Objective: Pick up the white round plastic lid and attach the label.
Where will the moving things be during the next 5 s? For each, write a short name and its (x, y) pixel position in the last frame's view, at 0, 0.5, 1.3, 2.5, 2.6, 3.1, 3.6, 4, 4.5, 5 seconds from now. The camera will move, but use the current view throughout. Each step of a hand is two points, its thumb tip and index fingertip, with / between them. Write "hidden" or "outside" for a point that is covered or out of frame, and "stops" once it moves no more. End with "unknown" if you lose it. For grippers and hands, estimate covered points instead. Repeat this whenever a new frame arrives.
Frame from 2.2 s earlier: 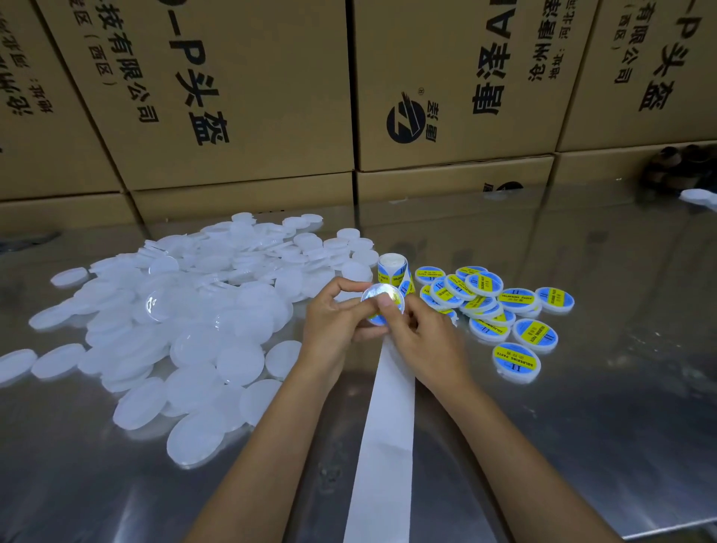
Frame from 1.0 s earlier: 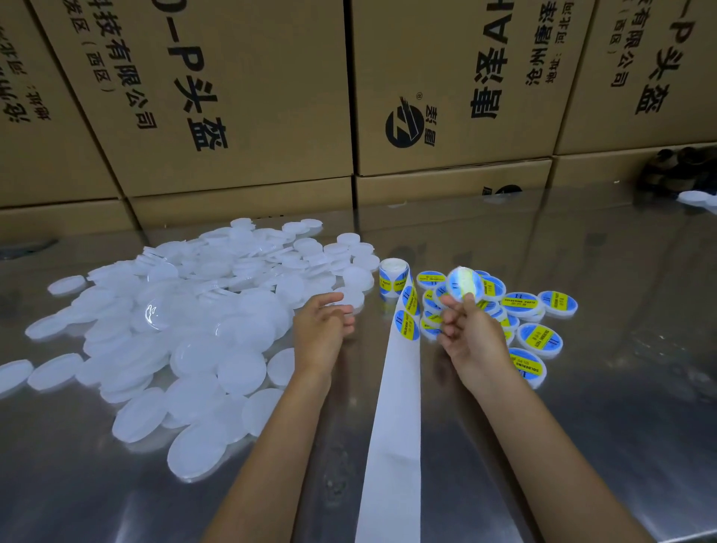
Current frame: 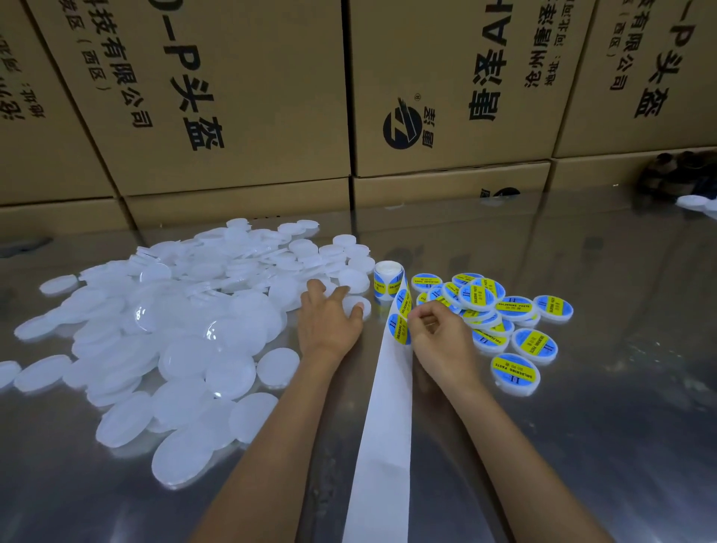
white round plastic lid: (356, 307) (363, 309) (365, 307) (390, 304) (392, 304) (396, 304) (397, 309) (376, 305) (386, 304) (381, 307)
round blue and yellow label: (398, 328) (394, 338) (389, 352) (401, 302) (399, 304) (398, 303) (397, 309) (376, 305) (386, 304) (381, 307)
label roll with white backing strip: (390, 394) (384, 398) (382, 398) (405, 400) stops
left hand: (356, 300)/(342, 287) (368, 308)/(350, 297) (367, 300)/(369, 304) (373, 301)/(392, 278) (375, 303)/(394, 279) (377, 302)/(397, 280) (381, 305)/(399, 286) (382, 304)/(374, 285) (371, 284)/(377, 283) (382, 304)/(369, 294)
right hand: (415, 316)/(409, 319) (395, 334)/(403, 304) (389, 343)/(395, 332) (390, 306)/(407, 292) (388, 306)/(405, 292) (387, 305)/(408, 288) (413, 296)/(414, 305) (399, 301)/(391, 293) (391, 300)/(399, 299) (393, 301)/(386, 290)

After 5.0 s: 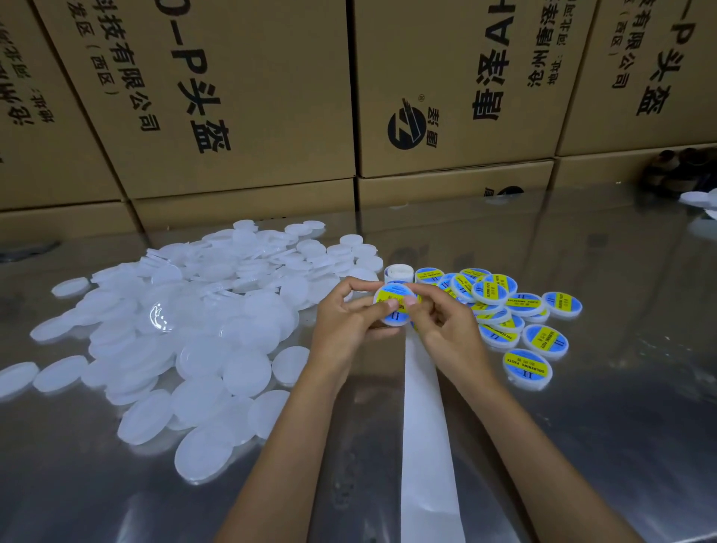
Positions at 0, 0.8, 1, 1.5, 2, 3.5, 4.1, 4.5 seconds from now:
white round plastic lid: (394, 305) (402, 316) (395, 315) (424, 304) (454, 299) (459, 320) stops
white round plastic lid: hidden hidden hidden (337, 293) (337, 293) (345, 302) (372, 312) (369, 312)
round blue and yellow label: (394, 305) (402, 315) (395, 314) (424, 301) (454, 297) (459, 319) stops
round blue and yellow label: hidden hidden hidden hidden (418, 322) (393, 349) (397, 349) (405, 311)
label roll with white backing strip: (423, 395) (423, 395) (423, 395) (423, 395) (423, 395) (380, 402) (398, 400) (391, 399)
left hand: (395, 302)/(382, 292) (408, 318)/(405, 295) (399, 309)/(392, 297) (369, 299)/(379, 295) (312, 313)/(337, 301) (352, 296)/(353, 303) (367, 301)/(375, 306) (364, 309)/(373, 311)
right hand: (406, 298)/(399, 288) (417, 301)/(408, 300) (400, 305)/(395, 292) (424, 302)/(428, 280) (453, 312)/(464, 283) (393, 347)/(395, 328) (397, 352)/(395, 339) (408, 316)/(412, 305)

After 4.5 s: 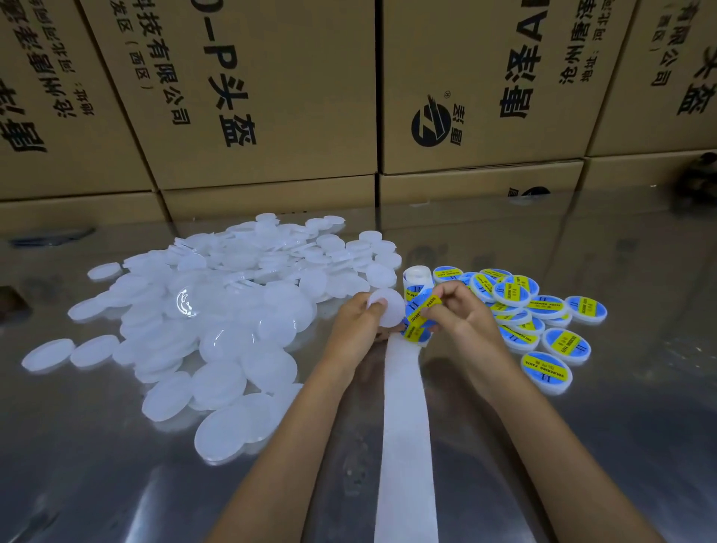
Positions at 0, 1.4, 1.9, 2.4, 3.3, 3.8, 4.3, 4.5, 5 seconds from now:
white round plastic lid: (385, 307) (406, 302) (420, 316) (401, 307) (400, 315) (410, 315) (400, 311) (460, 288) (488, 310)
round blue and yellow label: (422, 307) (407, 301) (420, 316) (401, 306) (400, 314) (410, 314) (400, 310) (460, 286) (488, 310)
label roll with white backing strip: (404, 393) (436, 398) stops
left hand: (381, 303)/(390, 306) (386, 303)/(404, 281) (415, 316)/(422, 295) (388, 285)/(393, 292) (397, 294)/(397, 291) (401, 316)/(413, 292) (387, 293)/(398, 283) (382, 292)/(388, 281) (384, 313)/(398, 304)
right hand: (425, 312)/(429, 301) (399, 309)/(427, 270) (431, 289)/(442, 312) (395, 311)/(417, 298) (381, 325)/(412, 306) (427, 296)/(425, 303) (392, 325)/(413, 301) (445, 297)/(475, 278) (475, 309)/(495, 292)

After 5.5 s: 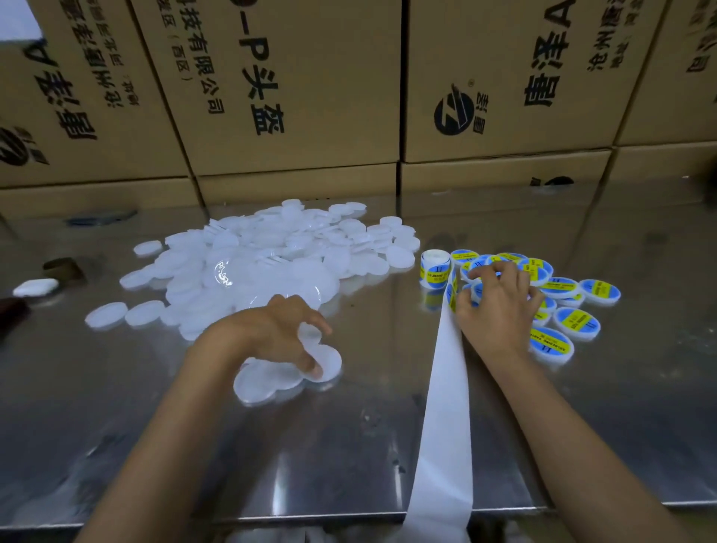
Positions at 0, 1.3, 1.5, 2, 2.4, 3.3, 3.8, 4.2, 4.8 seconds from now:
white round plastic lid: (322, 363) (421, 278) (416, 279) (405, 277) (417, 273) (434, 275) (437, 269) (439, 278) (422, 281)
round blue and yellow label: (453, 297) (433, 302) (433, 303) (441, 283) (441, 275) (437, 273) (438, 268) (439, 278) (422, 280)
label roll with white backing strip: (449, 364) (418, 359) (417, 359) (423, 356) (448, 349) stops
left hand: (321, 370)/(332, 334) (417, 278)/(426, 283) (414, 279)/(424, 282) (404, 279)/(409, 280) (413, 270)/(417, 250) (417, 273)/(434, 254) (422, 267)/(435, 251) (438, 282)/(442, 259) (415, 260)/(410, 270)
right hand: (470, 292)/(475, 279) (427, 303)/(434, 288) (427, 305)/(435, 290) (436, 301)/(447, 303) (437, 278)/(453, 268) (425, 277)/(447, 263) (423, 269)/(448, 264) (453, 261)/(453, 271) (413, 280)/(429, 274)

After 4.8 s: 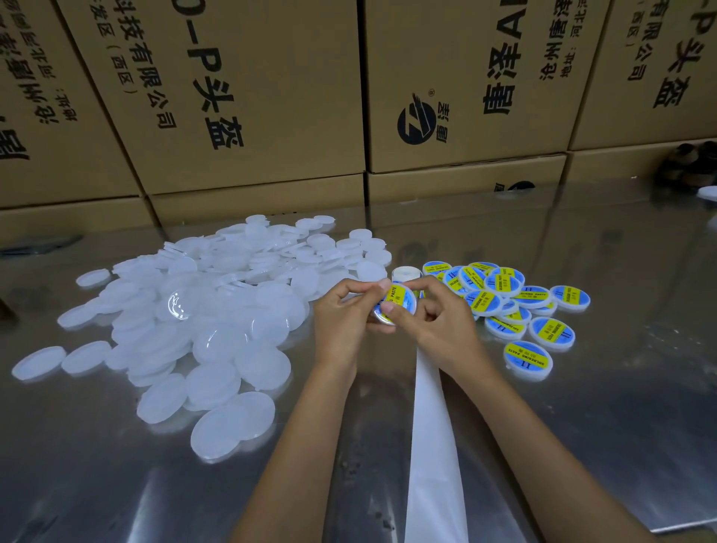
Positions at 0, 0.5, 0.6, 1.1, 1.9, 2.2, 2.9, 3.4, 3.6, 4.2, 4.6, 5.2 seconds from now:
white round plastic lid: (394, 303) (408, 299) (411, 300) (384, 306) (392, 302) (399, 299) (478, 279) (485, 290) stops
white round plastic lid: (249, 415) (249, 415) (249, 415) (249, 415) (249, 415) (249, 415) (249, 415) (249, 415) (249, 415) (273, 370) (349, 273) (388, 288)
round blue and yellow label: (394, 302) (408, 299) (411, 300) (384, 305) (392, 302) (399, 297) (478, 277) (485, 289) stops
round blue and yellow label: hidden hidden hidden hidden hidden hidden (422, 307) (422, 307) (422, 307) (422, 307) (416, 302) (408, 317)
label roll with white backing strip: (429, 393) (429, 393) (429, 393) (429, 393) (429, 393) (429, 393) (429, 393) (430, 410) (425, 418) (425, 416) (426, 408) (409, 386)
left hand: (386, 281)/(382, 291) (405, 299)/(404, 278) (415, 307)/(413, 277) (375, 278)/(384, 288) (390, 291)/(383, 289) (384, 287)/(390, 280) (379, 309)/(390, 292) (325, 342)/(360, 322) (274, 378)/(267, 361) (289, 368)/(273, 363) (339, 276)/(353, 272) (390, 295)/(394, 281)
right hand: (386, 302)/(402, 295) (420, 281)/(415, 286) (429, 280)/(418, 287) (375, 315)/(382, 285) (388, 312)/(397, 285) (395, 306)/(405, 285) (476, 296)/(487, 269) (432, 307)/(424, 310) (430, 309)/(423, 311) (429, 309)/(421, 311) (415, 308)/(426, 287) (399, 324)/(408, 308)

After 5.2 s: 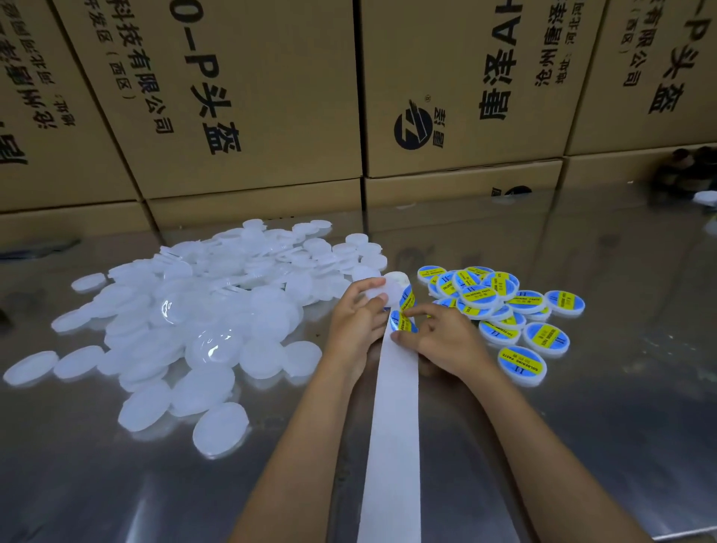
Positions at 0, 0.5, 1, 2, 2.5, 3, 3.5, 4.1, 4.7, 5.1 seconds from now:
white round plastic lid: (381, 293) (386, 298) (394, 300) (392, 307) (390, 303) (388, 302) (379, 298) (383, 298) (401, 299) (405, 301)
round blue and yellow label: (402, 322) (399, 331) (400, 336) (398, 340) (397, 335) (397, 334) (399, 307) (409, 299) stops
label roll with white backing strip: (397, 394) (377, 398) (375, 399) (373, 400) (375, 399) (376, 400) (371, 399) (407, 396) stops
left hand: (383, 301)/(387, 286) (385, 305)/(391, 288) (391, 306)/(399, 290) (386, 312)/(401, 294) (384, 311)/(396, 291) (381, 311)/(394, 290) (375, 309)/(384, 284) (369, 294)/(383, 278) (387, 291)/(402, 276) (391, 289)/(404, 275)
right hand: (392, 330)/(402, 314) (391, 323)/(413, 328) (390, 332)/(417, 335) (386, 335)/(417, 337) (383, 333)/(418, 334) (389, 332)/(412, 330) (406, 300)/(417, 303) (410, 299)/(411, 290) (400, 299)/(417, 288) (401, 300)/(417, 288)

